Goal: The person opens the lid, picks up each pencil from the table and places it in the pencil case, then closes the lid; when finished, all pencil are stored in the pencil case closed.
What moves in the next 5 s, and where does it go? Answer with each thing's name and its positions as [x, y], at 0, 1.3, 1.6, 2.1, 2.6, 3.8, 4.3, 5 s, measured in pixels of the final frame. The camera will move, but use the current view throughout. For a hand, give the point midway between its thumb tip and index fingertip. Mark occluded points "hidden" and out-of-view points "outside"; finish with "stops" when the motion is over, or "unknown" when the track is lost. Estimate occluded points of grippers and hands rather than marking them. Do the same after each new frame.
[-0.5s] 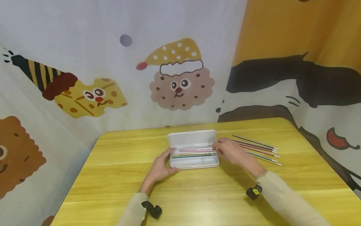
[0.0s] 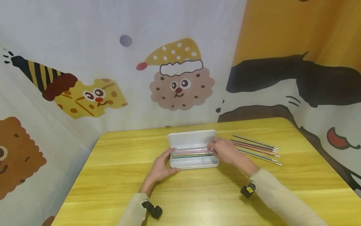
yellow striped pencil: [258, 158] [258, 158] [258, 158] [258, 158] [258, 158] [254, 156] [252, 155] [243, 153]
right hand: [213, 152] [235, 149] [259, 158] [271, 162] [273, 163] [271, 163] [271, 165] [262, 160]

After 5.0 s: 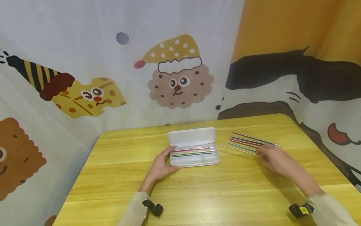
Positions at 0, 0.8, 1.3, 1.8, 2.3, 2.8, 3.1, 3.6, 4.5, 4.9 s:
yellow striped pencil: [243, 151] [229, 148] [213, 148] [203, 148] [196, 149] [193, 151] stops
right hand: [262, 158] [246, 151] [233, 149] [224, 149] [216, 150] [212, 151] [210, 150] [210, 149] [268, 156] [271, 158]

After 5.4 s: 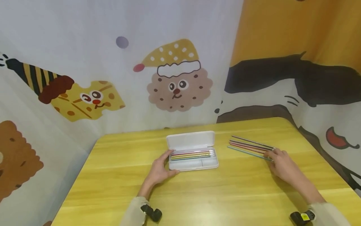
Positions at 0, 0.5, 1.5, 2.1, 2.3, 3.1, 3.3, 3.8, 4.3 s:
teal striped pencil: [252, 154] [252, 154] [249, 151] [237, 150] [232, 150] [216, 151] [213, 151] [204, 151] [197, 153]
right hand: [270, 161] [269, 160] [267, 158] [257, 156] [253, 155] [237, 153] [233, 153] [224, 153] [216, 153]

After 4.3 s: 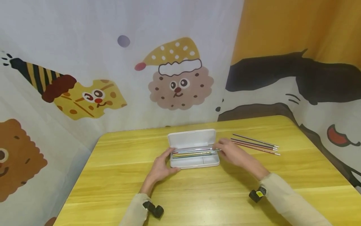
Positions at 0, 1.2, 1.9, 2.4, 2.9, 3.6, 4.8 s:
teal striped pencil: [199, 151] [192, 154] stops
right hand: [218, 151] [212, 153] [233, 148] [268, 153] [271, 155] [271, 156] [268, 155]

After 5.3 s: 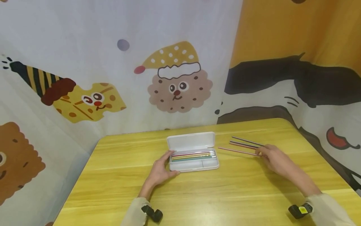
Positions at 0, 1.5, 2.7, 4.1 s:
orange-red striped pencil: [240, 152] [211, 153] [194, 154] [192, 156]
right hand: [260, 157] [232, 153] [213, 154] [218, 150]

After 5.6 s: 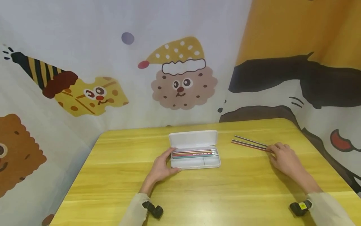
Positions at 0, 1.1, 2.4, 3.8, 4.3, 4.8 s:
red striped pencil: [254, 148] [252, 148] [234, 149] [196, 152] stops
right hand: [271, 155] [268, 154] [252, 154] [217, 152] [213, 152] [211, 152]

